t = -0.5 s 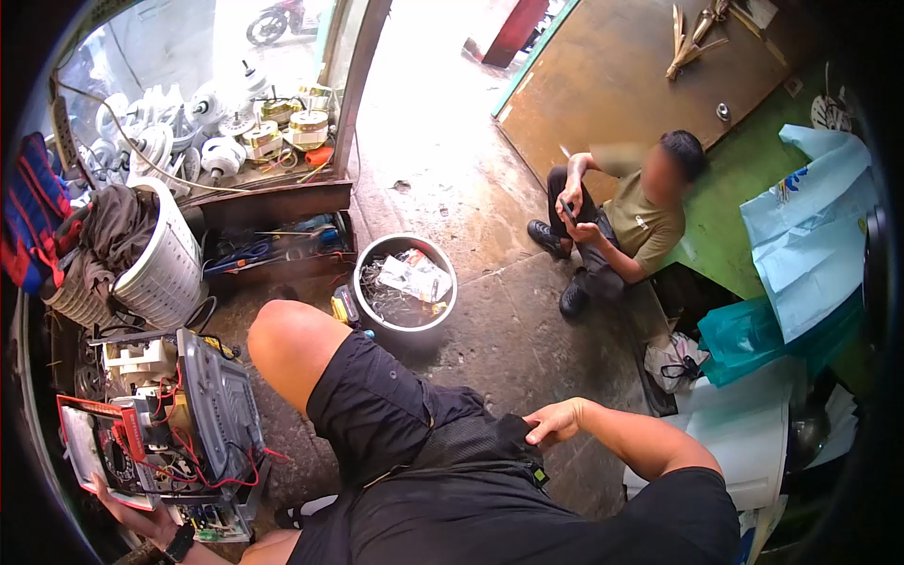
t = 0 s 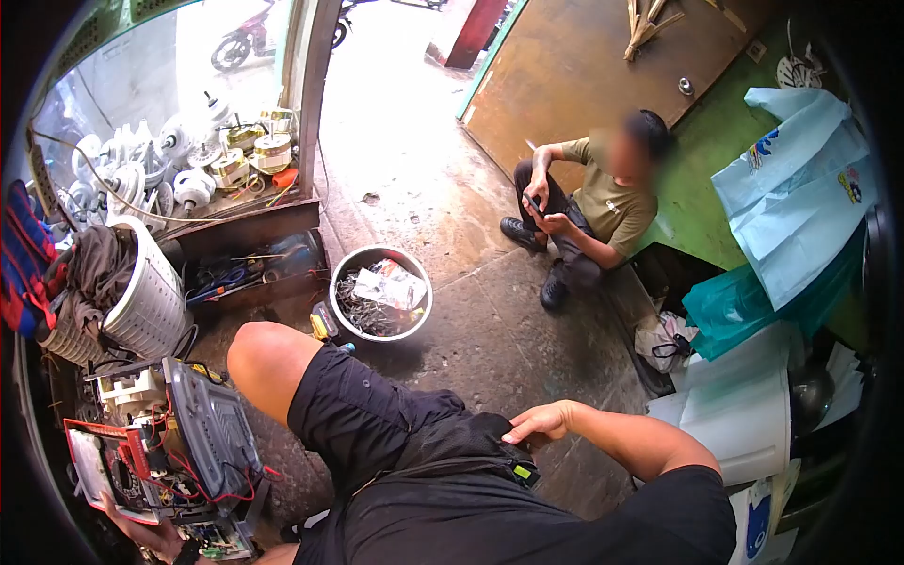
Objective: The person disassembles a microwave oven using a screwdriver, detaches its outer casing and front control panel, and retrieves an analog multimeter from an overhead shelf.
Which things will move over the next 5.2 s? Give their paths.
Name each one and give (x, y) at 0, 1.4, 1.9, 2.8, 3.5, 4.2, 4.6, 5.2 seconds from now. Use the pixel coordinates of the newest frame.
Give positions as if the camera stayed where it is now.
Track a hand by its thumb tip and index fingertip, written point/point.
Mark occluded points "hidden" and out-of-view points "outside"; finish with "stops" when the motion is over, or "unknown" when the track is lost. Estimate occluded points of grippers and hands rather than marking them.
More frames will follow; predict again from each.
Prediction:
right hand: (502, 439)/(494, 448) (497, 433)/(486, 415) (491, 425)/(485, 410) (528, 466)/(496, 441) (530, 447)/(523, 432) (522, 444)/(517, 436) (502, 439)/(497, 436) (497, 435)/(490, 435)

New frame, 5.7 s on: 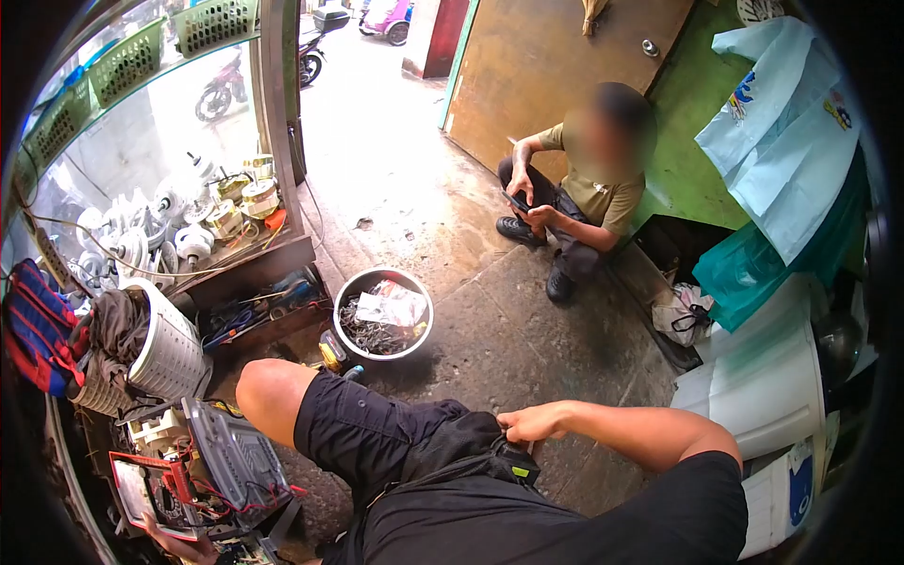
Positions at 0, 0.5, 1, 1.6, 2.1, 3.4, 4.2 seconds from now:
red and black analog multimeter: (154, 496) (155, 495) (154, 497) (155, 498) (151, 490) (155, 492) (139, 520)
left hand: (141, 516)/(142, 498) (146, 514)/(144, 495) (140, 518)/(145, 502) (143, 521)/(148, 504) (138, 519)/(139, 501) (142, 517)/(138, 498) (135, 540)/(126, 534)
right hand: (504, 436)/(500, 435) (523, 481)/(510, 438) (519, 490)/(511, 443) (513, 481)/(511, 443) (522, 447)/(509, 443) (494, 478)/(497, 449) (470, 469)/(461, 466)

